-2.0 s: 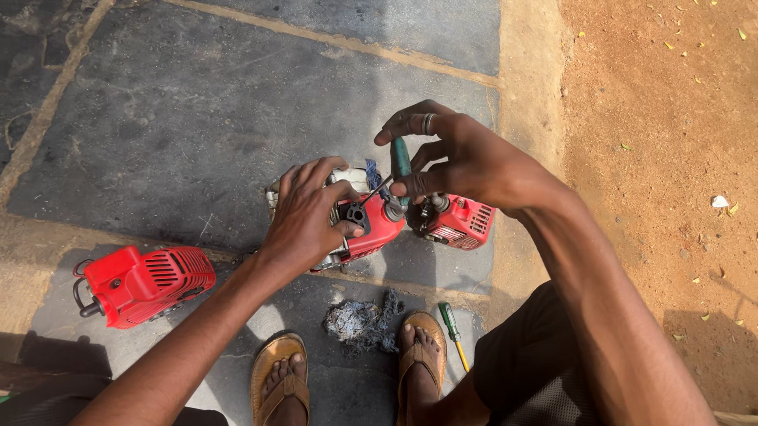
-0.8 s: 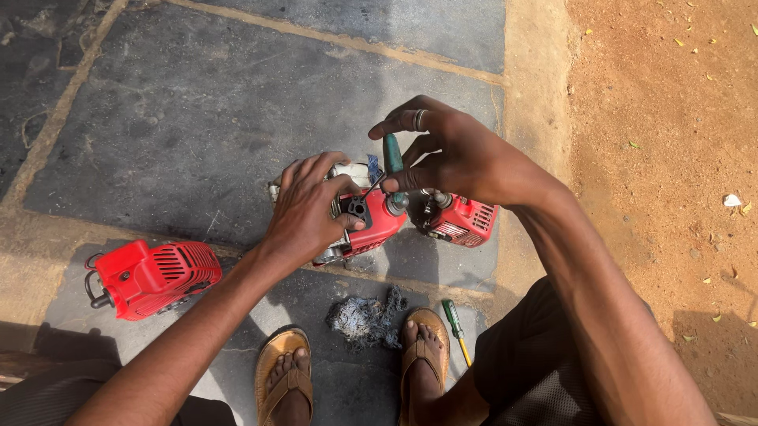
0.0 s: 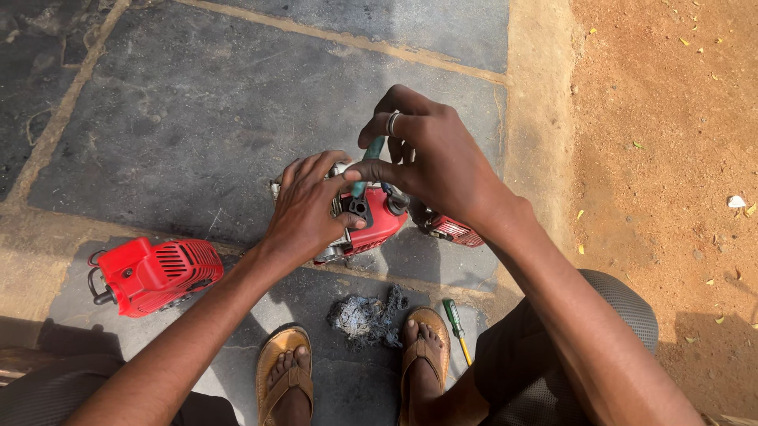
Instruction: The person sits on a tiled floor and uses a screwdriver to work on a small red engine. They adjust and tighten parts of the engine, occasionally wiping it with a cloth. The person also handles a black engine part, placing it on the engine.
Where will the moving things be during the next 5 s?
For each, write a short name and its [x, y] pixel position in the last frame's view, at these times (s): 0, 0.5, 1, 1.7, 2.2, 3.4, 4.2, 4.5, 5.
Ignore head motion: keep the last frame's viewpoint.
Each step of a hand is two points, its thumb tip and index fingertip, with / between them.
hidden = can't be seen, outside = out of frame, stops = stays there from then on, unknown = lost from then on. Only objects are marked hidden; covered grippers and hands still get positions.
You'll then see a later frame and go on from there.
green T-handle screwdriver: [370, 161] [390, 164] [391, 161] [347, 133] [405, 123] [413, 145] [423, 62] [416, 160] [421, 147]
left hand: [365, 232]/[356, 199] [361, 230]/[354, 196] [362, 232]/[354, 196] [361, 231]/[357, 198] [363, 233]/[356, 200] [365, 232]/[362, 224] [369, 232]/[372, 191] stops
right hand: [355, 170]/[374, 139] [380, 189]/[365, 145] [383, 186]/[367, 138] [406, 190]/[394, 170] [447, 147]/[444, 116] [423, 153]/[412, 143] [416, 80]/[404, 63] [405, 177]/[387, 153] [406, 163]/[395, 139]

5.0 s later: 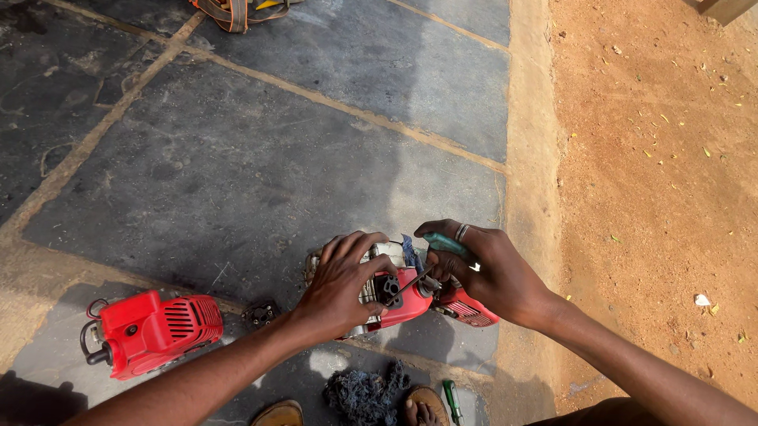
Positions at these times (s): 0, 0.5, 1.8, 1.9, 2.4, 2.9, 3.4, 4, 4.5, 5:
green T-handle screwdriver: [445, 246] [428, 274] [415, 262] [412, 272] [424, 283] [402, 255] [414, 263] [426, 288] [416, 279] [409, 263]
left hand: [380, 314]/[386, 279] [381, 316]/[387, 278] [380, 316]/[384, 276] [387, 316]/[386, 282] [389, 305]/[386, 292] [384, 307]/[382, 295] [387, 305]/[383, 293] [386, 306]/[382, 295] stops
right hand: [431, 259]/[420, 235] [420, 283]/[412, 256] [396, 261]/[402, 245] [396, 250]/[398, 246] [430, 303]/[420, 282] [432, 279]/[436, 261] [431, 272]/[452, 277] [420, 288]/[421, 270] [429, 283]/[437, 271] [434, 284]/[420, 265]

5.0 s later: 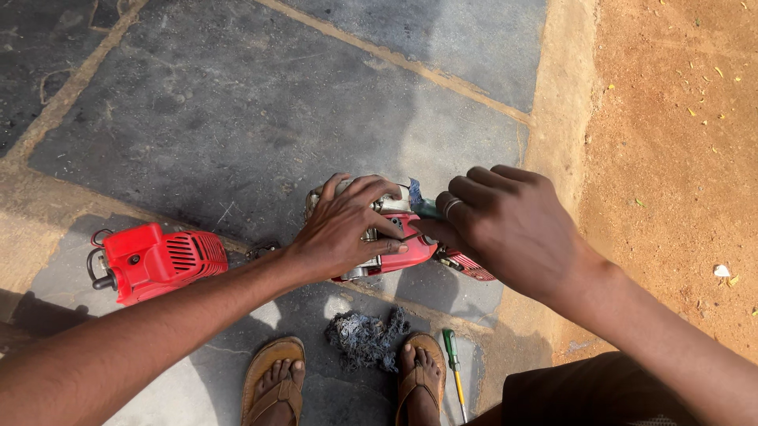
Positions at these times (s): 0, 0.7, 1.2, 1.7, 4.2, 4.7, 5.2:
green T-handle screwdriver: [429, 211] [433, 219] [430, 219] [441, 221] hidden hidden hidden
right hand: [455, 234]/[440, 213] [469, 233]/[434, 199] [465, 242]/[461, 237] [459, 232]/[453, 218] [457, 234]/[441, 228] [451, 230]/[439, 233] [435, 242]/[422, 236]

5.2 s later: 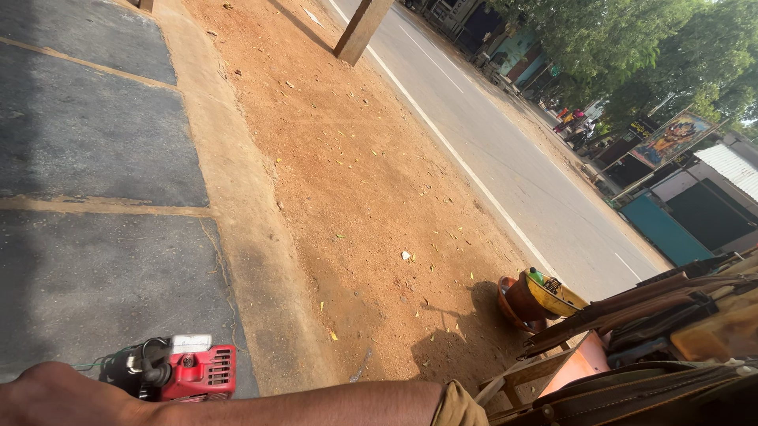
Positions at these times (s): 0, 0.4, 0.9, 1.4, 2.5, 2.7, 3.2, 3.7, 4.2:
left hand: [102, 409]/[99, 384] outside outside outside/[11, 406] outside outside outside outside outside
right hand: outside [55, 408]/[32, 392] outside outside outside outside outside outside outside

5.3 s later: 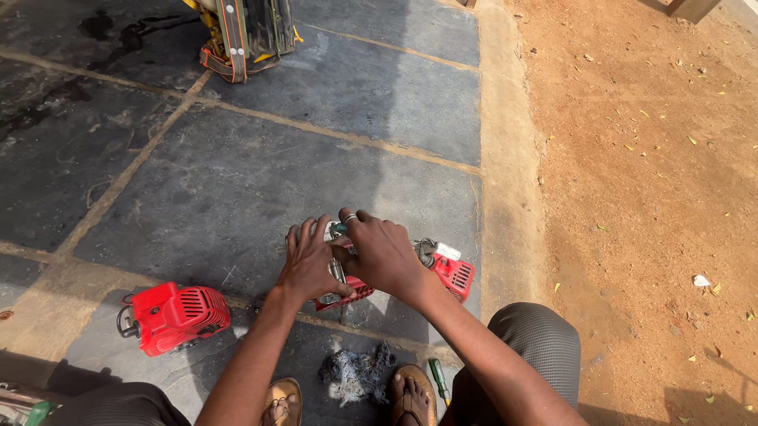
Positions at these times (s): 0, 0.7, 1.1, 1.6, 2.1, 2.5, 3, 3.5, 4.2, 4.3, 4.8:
green T-handle screwdriver: [341, 230] [360, 206] [359, 200] [363, 199] [365, 196] [353, 224] [351, 225] [365, 217] [382, 236] [399, 217] [360, 217]
left hand: [352, 300]/[343, 251] [339, 311]/[357, 243] [340, 306]/[359, 236] [337, 309]/[357, 236] [338, 309]/[357, 237] [339, 308]/[357, 236] [341, 311]/[358, 240] [341, 309]/[359, 239] [360, 313]/[374, 239] [362, 311]/[375, 238] [347, 312]/[361, 237]
right hand: [342, 246]/[346, 218] [368, 214]/[356, 201] [368, 208]/[356, 194] [367, 209]/[357, 200] [367, 206]/[360, 198] [361, 246]/[353, 199] [355, 209]/[340, 204] [357, 236]/[352, 212] [384, 246]/[379, 224] [408, 219]/[413, 213] [352, 224]/[354, 207]

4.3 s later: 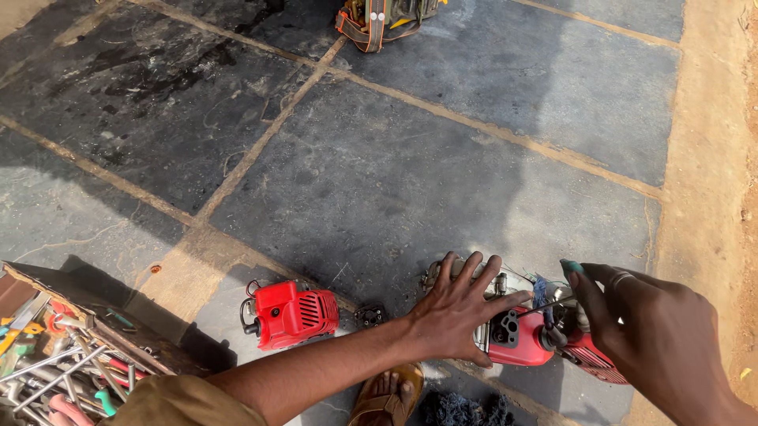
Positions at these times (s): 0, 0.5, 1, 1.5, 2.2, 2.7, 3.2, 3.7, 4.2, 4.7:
green T-handle screwdriver: [576, 284] [560, 305] [569, 314] [561, 305] [559, 304] [540, 301] [547, 294] [557, 299] [555, 314] [521, 296]
left hand: [486, 376]/[526, 293] [470, 374]/[509, 289] [470, 373]/[507, 289] [467, 374]/[505, 291] [460, 370]/[504, 290] [463, 371]/[505, 289] stops
right hand: [594, 295]/[597, 283] [548, 315]/[548, 284] [563, 354]/[537, 293] [553, 339]/[534, 278] [563, 342]/[531, 286] [549, 278]/[537, 269] [527, 314]/[533, 264] [544, 316]/[524, 280] [562, 358]/[527, 279] [509, 304]/[529, 297]

